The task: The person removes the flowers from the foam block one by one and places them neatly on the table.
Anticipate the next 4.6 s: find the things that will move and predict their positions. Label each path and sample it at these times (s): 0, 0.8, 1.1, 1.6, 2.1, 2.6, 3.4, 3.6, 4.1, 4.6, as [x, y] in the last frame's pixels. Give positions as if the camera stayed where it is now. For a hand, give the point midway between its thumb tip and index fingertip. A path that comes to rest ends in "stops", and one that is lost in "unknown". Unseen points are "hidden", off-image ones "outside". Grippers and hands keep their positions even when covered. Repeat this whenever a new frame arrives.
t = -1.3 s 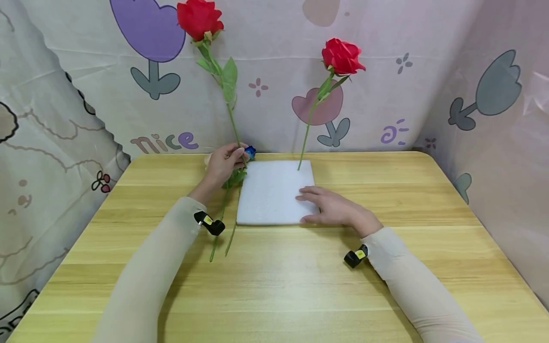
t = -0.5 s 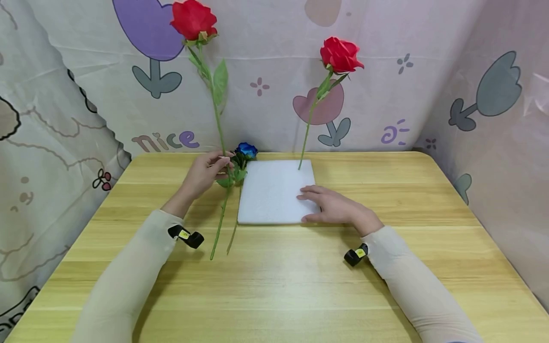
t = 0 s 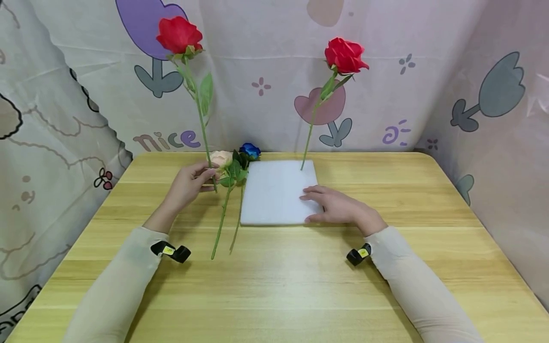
left hand: [209, 170] [200, 183] [198, 190] [194, 202] [190, 212] [189, 219] stops

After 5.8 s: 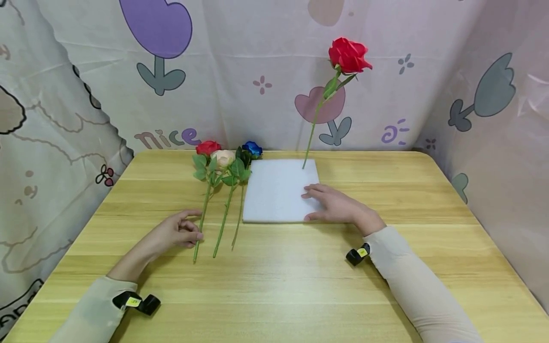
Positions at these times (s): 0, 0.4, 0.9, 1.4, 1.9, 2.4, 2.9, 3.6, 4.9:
left hand: [194, 225] [194, 225] [195, 226] [195, 221] [205, 208] [228, 194] [249, 177] [273, 159] [295, 152]

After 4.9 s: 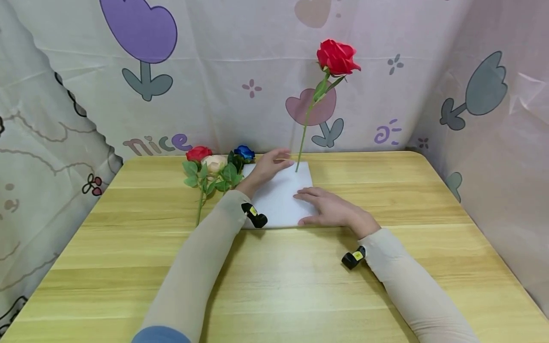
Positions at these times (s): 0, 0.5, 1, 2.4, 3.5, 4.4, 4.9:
red rose: [313, 100] [313, 100] [313, 100] [305, 99] [301, 89] [288, 90] [273, 91]
left hand: [287, 155] [292, 153] [295, 154] [296, 155] [292, 150] [275, 156] [262, 160]

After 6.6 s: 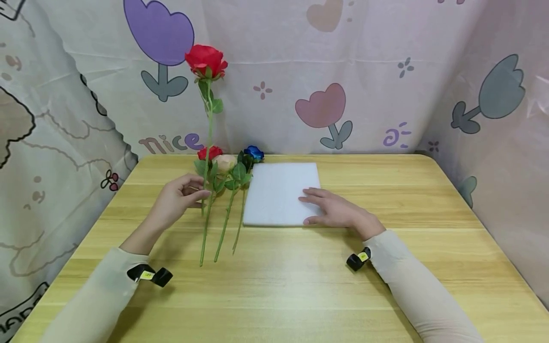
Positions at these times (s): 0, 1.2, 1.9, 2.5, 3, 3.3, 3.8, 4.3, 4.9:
red rose: [210, 122] [188, 172] [187, 188] [187, 198] [189, 202] [192, 202] stops
left hand: [201, 189] [174, 222] [173, 232] [173, 239] [177, 235] [180, 236] stops

